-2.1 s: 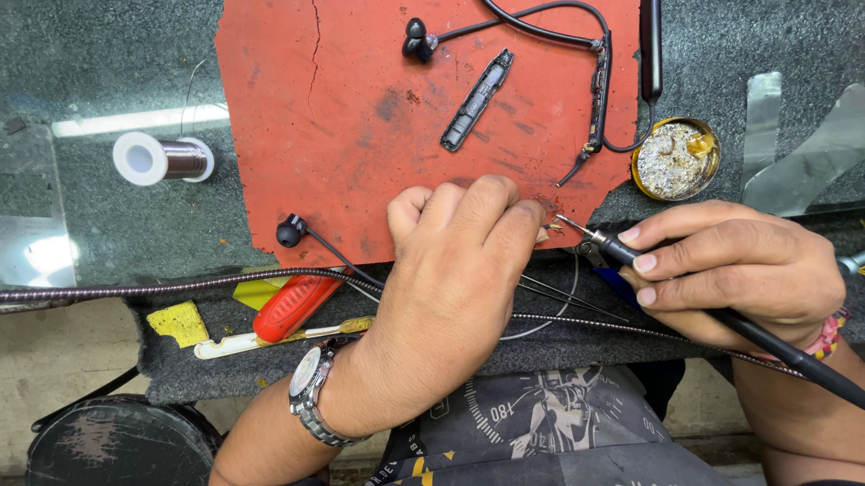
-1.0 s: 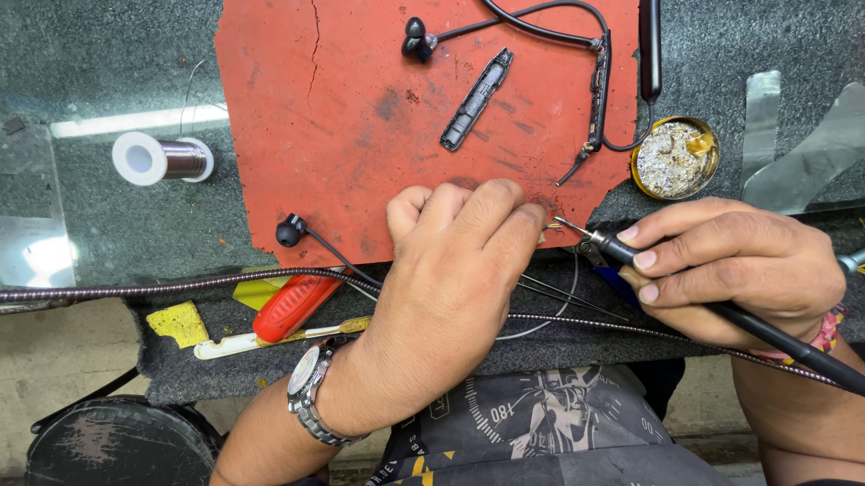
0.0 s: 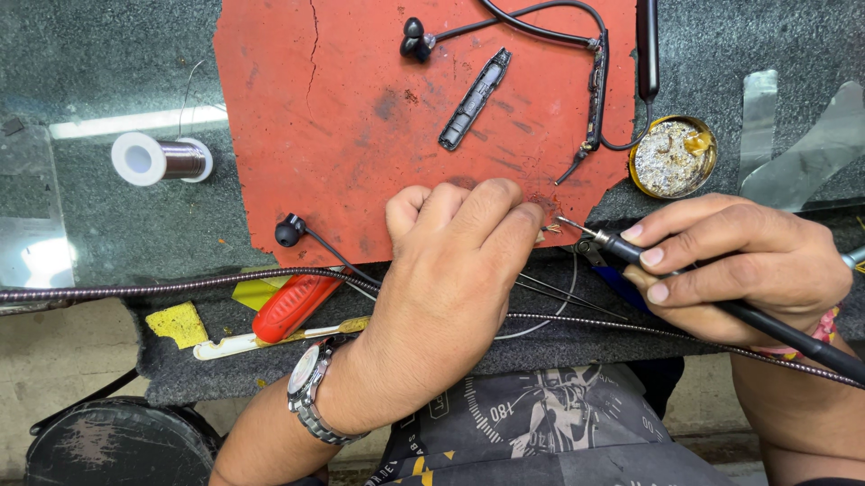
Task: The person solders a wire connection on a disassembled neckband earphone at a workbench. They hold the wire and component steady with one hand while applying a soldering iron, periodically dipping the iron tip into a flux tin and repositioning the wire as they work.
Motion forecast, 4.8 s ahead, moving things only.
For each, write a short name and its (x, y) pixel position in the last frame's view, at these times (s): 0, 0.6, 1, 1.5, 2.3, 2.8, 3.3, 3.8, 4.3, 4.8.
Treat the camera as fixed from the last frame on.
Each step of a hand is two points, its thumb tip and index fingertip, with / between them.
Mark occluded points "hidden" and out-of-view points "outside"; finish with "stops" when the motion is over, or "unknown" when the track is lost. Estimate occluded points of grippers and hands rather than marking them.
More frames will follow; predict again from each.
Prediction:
black soldering iron: (731, 306) (730, 312) (725, 309) (783, 271) (769, 281) (772, 279) (805, 271) (726, 299) (728, 304) (727, 309)
right hand: (632, 285)/(662, 285) (633, 288)/(660, 289) (636, 282)/(664, 285) (699, 232)/(746, 246) (687, 239)/(728, 254) (688, 240)/(727, 253) (703, 244)/(756, 251) (626, 274)/(658, 275) (628, 282)/(655, 278) (627, 283)/(656, 284)

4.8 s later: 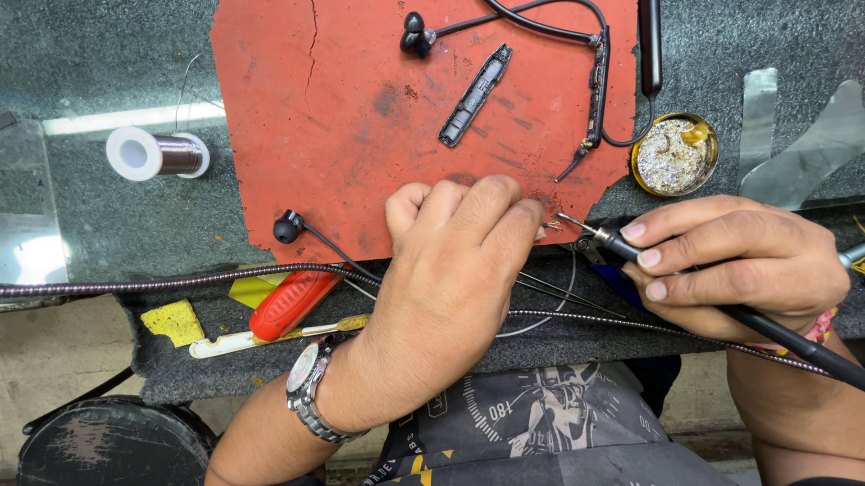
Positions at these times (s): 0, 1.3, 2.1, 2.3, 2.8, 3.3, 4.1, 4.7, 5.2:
black soldering iron: (731, 309) (738, 310) (724, 307) (730, 305) (795, 290) (777, 255) (759, 254) (732, 307) (722, 309)
right hand: (630, 282)/(660, 283) (636, 282)/(662, 282) (631, 283)/(655, 279) (631, 278)/(659, 277) (695, 240)/(743, 255) (701, 207)/(741, 218) (690, 206)/(717, 217) (634, 276)/(670, 285) (626, 283)/(657, 288)

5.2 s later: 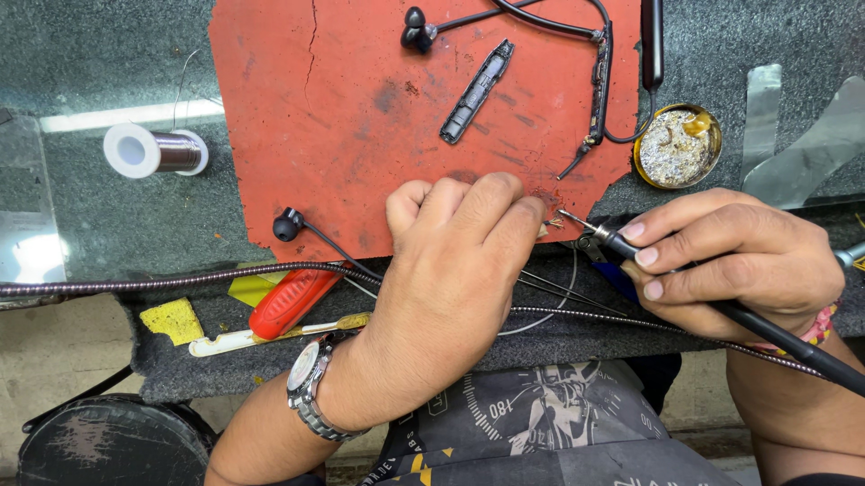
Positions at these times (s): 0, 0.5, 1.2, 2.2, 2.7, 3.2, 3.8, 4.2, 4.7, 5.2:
black soldering iron: (723, 305) (725, 309) (757, 295) (737, 316) (731, 314) (723, 312) (723, 310) (726, 308) (815, 258) (786, 259)
black earbud with loose wire: (289, 224) (290, 226) (290, 223) (308, 223) stops
left hand: (514, 247)/(540, 206) (515, 248)/(540, 207) (530, 237)/(540, 201) (557, 214)/(538, 209) (558, 214)/(540, 211) (556, 217)/(538, 213) (554, 219)/(536, 215) (555, 219)/(538, 215) stops
right hand: (626, 280)/(657, 284) (627, 285)/(657, 286) (650, 261)/(692, 273) (633, 279)/(662, 289) (630, 280)/(658, 288) (627, 281)/(654, 287) (626, 283)/(657, 287) (628, 280)/(659, 286) (723, 209)/(767, 226) (706, 206)/(743, 219)

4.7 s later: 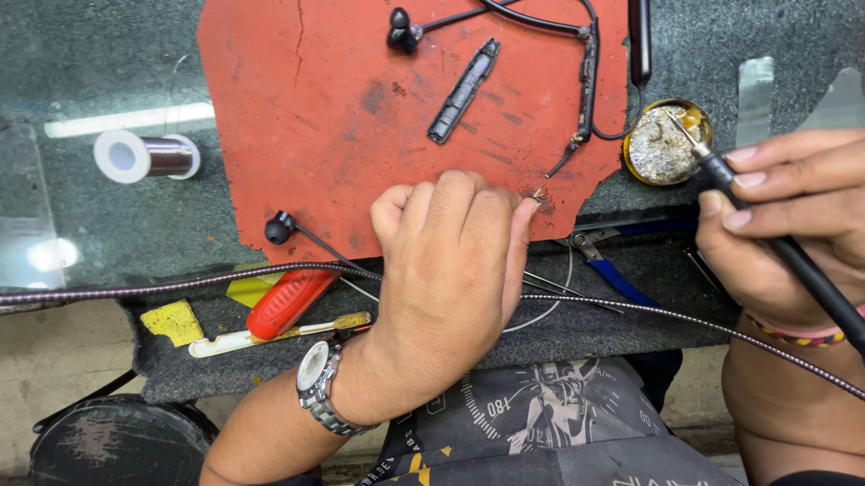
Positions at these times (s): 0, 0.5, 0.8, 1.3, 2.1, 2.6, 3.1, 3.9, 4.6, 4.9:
black soldering iron: (788, 248) (758, 250) (756, 255) (746, 259) (708, 307) (702, 308) (701, 313) (726, 302) (735, 298) (799, 268)
right hand: (698, 201)/(740, 218) (681, 199)/(715, 211) (675, 208)/(708, 220) (670, 209)/(694, 223) (608, 275)/(638, 282) (607, 281)/(631, 281) (607, 281)/(626, 284) (620, 270)/(656, 277) (642, 251)/(680, 265) (720, 230)/(761, 224)

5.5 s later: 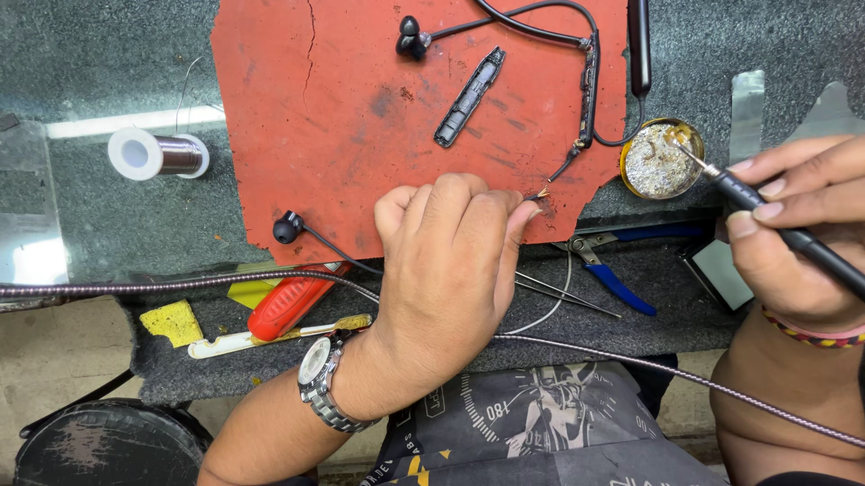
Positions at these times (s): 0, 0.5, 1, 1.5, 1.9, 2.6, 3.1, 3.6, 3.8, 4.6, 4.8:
black soldering iron: (797, 239) (694, 297) (696, 303) (712, 312) (666, 358) (704, 302) (741, 272) (736, 270) (744, 268) (741, 269) (749, 270)
left hand: (530, 217)/(516, 204) (523, 216)/(512, 200) (525, 213)/(516, 197) (527, 214)/(516, 198) (522, 215)/(512, 202) (523, 220)/(511, 207) (529, 219)/(516, 205) (523, 227)/(513, 200) (529, 227)/(518, 196) (547, 265)/(517, 206) (524, 260)/(482, 198)
right hand: (731, 216)/(767, 208) (607, 270)/(629, 266) (615, 276)/(630, 274) (626, 280)/(642, 281) (601, 300)/(602, 294) (640, 272)/(679, 272) (683, 240)/(737, 240) (682, 238)/(732, 232) (686, 235)/(740, 231) (686, 234)/(740, 228) (693, 240)/(749, 230)

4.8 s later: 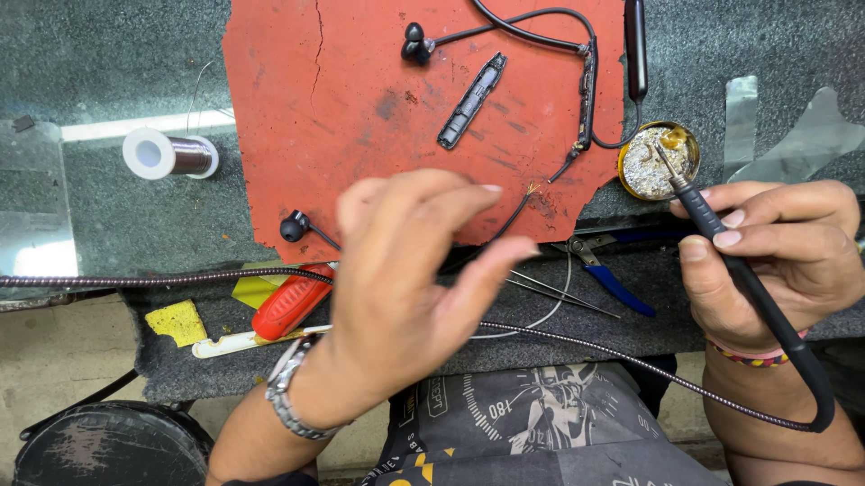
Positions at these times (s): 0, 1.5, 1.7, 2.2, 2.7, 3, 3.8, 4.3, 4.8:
black soldering iron: (739, 267) (704, 311) (701, 312) (699, 311) (697, 317) (696, 318) (694, 319) (703, 313) (698, 307)
white spool of solder wire: (170, 155) (440, 253) (458, 264) (459, 266) (460, 266) (464, 268) (466, 269) (359, 173) (362, 156)
left hand: (522, 255)/(482, 195) (507, 257)/(513, 241) (506, 270)/(509, 253) (504, 279)/(508, 256) (504, 286)/(508, 260) (507, 288)/(512, 261) (509, 278)/(512, 255) (395, 155)/(374, 144) (447, 178)/(426, 154)
right hand: (685, 238)/(739, 229) (640, 289)/(676, 276) (638, 291)/(674, 279) (634, 290)/(668, 279) (626, 295)/(662, 285) (625, 298)/(660, 285) (623, 298)/(658, 287) (636, 288)/(674, 278) (633, 280)/(666, 269)

